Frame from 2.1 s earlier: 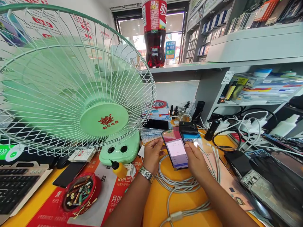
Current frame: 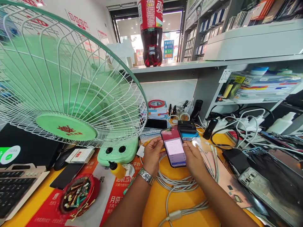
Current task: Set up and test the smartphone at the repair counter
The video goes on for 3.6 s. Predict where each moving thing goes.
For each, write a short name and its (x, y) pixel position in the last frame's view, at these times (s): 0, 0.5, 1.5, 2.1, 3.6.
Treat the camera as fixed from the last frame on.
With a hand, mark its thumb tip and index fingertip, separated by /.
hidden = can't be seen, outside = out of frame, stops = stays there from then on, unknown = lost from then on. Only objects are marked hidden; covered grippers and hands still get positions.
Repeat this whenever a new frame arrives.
smartphone with lit screen: (174, 148) (175, 148) (174, 149) (179, 143) (174, 145)
left hand: (164, 140)/(162, 140) (165, 140)/(163, 141) (164, 139)/(164, 140) (180, 161)/(177, 141) (169, 149)/(170, 138)
right hand: (183, 143)/(178, 145) (183, 143)/(179, 144) (181, 143)/(178, 145) (187, 141)/(184, 142) (182, 142)/(178, 142)

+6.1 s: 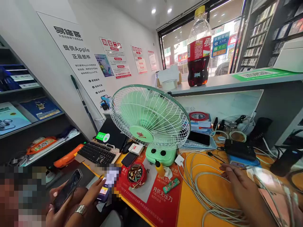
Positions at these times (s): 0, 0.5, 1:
smartphone with lit screen: (108, 183) (112, 175) hidden
left hand: (95, 188)/(96, 184) (115, 179)/(111, 169) unknown

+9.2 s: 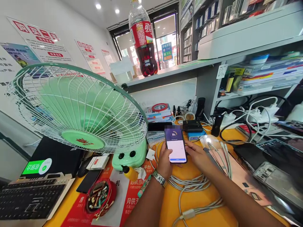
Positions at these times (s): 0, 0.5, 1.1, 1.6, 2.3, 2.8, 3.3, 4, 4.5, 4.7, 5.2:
smartphone with lit screen: (175, 144) (176, 145) (176, 145) (176, 145) (181, 146) (181, 149) (181, 146) (181, 148) (179, 145) stops
left hand: (173, 149)/(173, 141) (173, 149)/(173, 140) (173, 148)/(173, 140) (177, 148)/(173, 142) (174, 149)/(178, 140) (173, 148)/(179, 140) (173, 149)/(179, 142) (171, 145)/(178, 141) stops
right hand: (183, 146)/(177, 141) (183, 145)/(177, 141) (183, 149)/(177, 142) (183, 151)/(176, 141) (182, 142)/(184, 142) (186, 137)/(187, 144) (188, 133)/(193, 145) (185, 141)/(186, 147) (185, 155)/(179, 140) (184, 156)/(180, 138) (186, 146)/(185, 148)

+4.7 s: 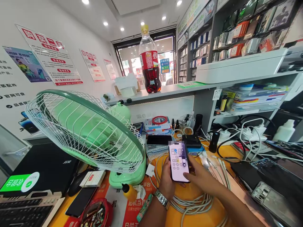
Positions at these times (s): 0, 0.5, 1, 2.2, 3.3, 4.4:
left hand: (170, 160)/(178, 155) (172, 161)/(177, 156) (171, 161)/(176, 155) (170, 161)/(173, 155) (168, 161)/(171, 153) (168, 161)/(171, 153)
right hand: (185, 173)/(180, 153) (187, 163)/(185, 164) (187, 165)/(184, 163) (180, 175)/(179, 156) (180, 176)/(181, 152) (183, 171)/(180, 152)

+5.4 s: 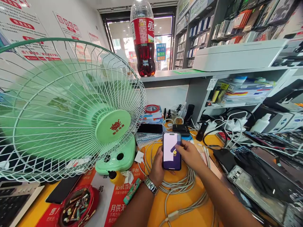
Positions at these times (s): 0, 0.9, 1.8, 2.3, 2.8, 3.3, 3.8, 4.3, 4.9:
left hand: (162, 151)/(168, 145) (163, 152)/(169, 146) (165, 155)/(168, 145) (166, 155)/(168, 145) (166, 154)/(167, 145) (164, 153)/(168, 146) (164, 151)/(172, 147) stops
right hand: (175, 147)/(173, 148) (177, 136)/(178, 148) (168, 138)/(173, 140) (168, 137)/(173, 138) (172, 137)/(172, 138) (174, 141)/(174, 141) (174, 141)/(175, 137) (172, 139)/(180, 128) (172, 141)/(183, 126)

